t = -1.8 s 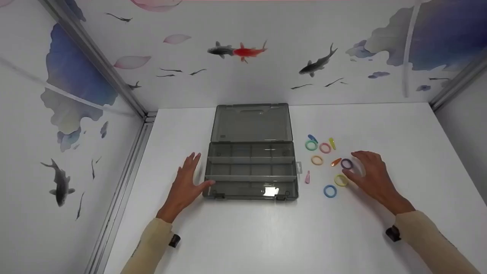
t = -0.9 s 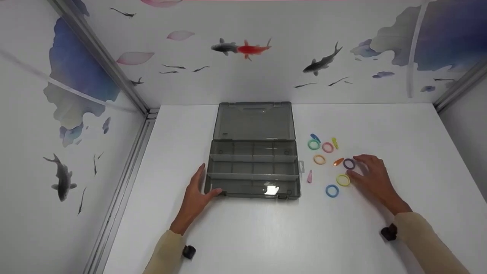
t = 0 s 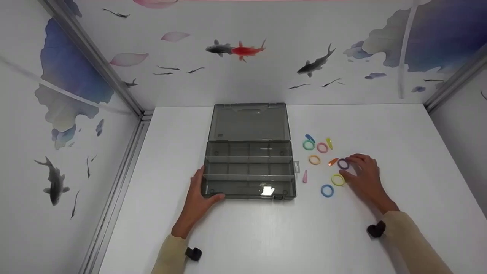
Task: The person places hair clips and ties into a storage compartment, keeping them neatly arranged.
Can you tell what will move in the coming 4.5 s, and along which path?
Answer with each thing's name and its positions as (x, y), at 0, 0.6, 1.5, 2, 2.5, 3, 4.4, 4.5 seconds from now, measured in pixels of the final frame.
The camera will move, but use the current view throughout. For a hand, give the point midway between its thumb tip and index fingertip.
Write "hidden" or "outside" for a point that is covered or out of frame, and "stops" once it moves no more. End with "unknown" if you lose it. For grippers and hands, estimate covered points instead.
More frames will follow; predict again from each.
purple hair tie: (343, 164) (343, 164) (343, 164) (343, 164) (342, 161) (335, 157) (302, 149) (299, 148)
right hand: (345, 166) (346, 165) (345, 165) (344, 164) (344, 163) (336, 159) (304, 152) (302, 151)

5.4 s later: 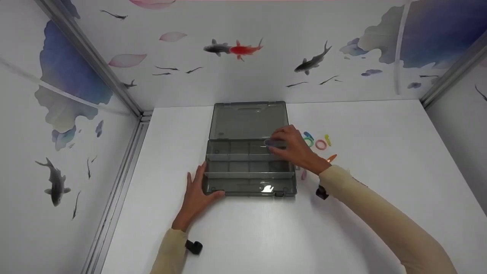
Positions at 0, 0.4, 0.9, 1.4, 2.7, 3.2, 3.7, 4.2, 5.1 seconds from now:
purple hair tie: (270, 142) (255, 146) (244, 148) (236, 150) (247, 150) stops
right hand: (273, 146) (259, 149) (248, 150) (238, 153) (254, 144) (275, 142) (290, 149) (307, 154) (316, 159)

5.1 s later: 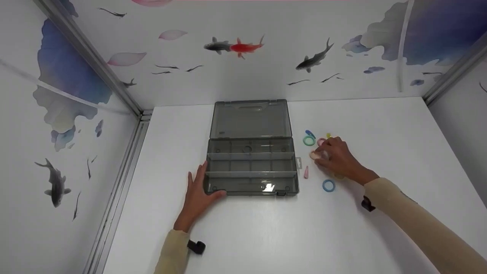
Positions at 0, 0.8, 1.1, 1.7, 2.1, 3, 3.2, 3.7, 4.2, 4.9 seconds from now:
orange hair tie: (315, 155) (317, 153) (315, 151) (302, 138) (294, 130) (267, 132) (261, 133) (247, 135) (234, 140) (227, 144)
right hand: (318, 158) (321, 159) (318, 155) (306, 145) (298, 138) (271, 138) (265, 138) (251, 139) (240, 146) (231, 148)

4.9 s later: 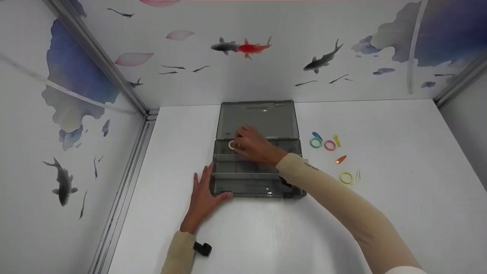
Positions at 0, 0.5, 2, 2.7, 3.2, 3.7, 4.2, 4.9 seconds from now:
right hand: (237, 149) (238, 150) (296, 127) (308, 139) (315, 146) (320, 147) (321, 148) (317, 143)

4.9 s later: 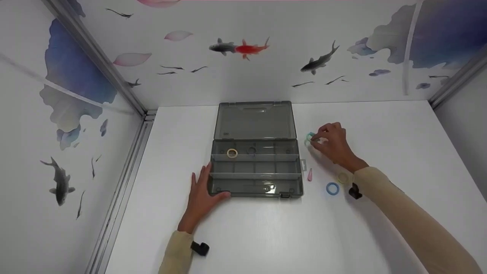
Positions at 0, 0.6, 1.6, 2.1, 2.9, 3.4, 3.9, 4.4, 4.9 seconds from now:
green hair tie: (310, 137) (301, 140) (292, 144) (291, 150) stops
right hand: (314, 143) (304, 147) (295, 151) (299, 149) (317, 152) (324, 151) (330, 150) (331, 151) (326, 148)

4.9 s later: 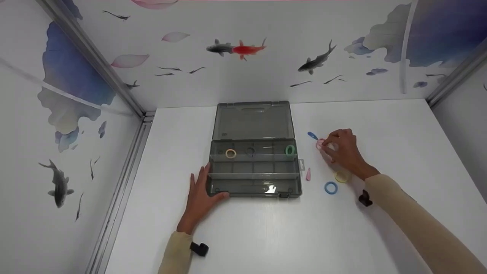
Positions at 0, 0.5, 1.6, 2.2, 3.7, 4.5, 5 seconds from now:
pink hair tie: (321, 144) (311, 142) (285, 143) (271, 144) (262, 145) (262, 154) (262, 154)
right hand: (324, 148) (314, 147) (287, 148) (274, 150) (265, 150) (276, 148) (295, 150)

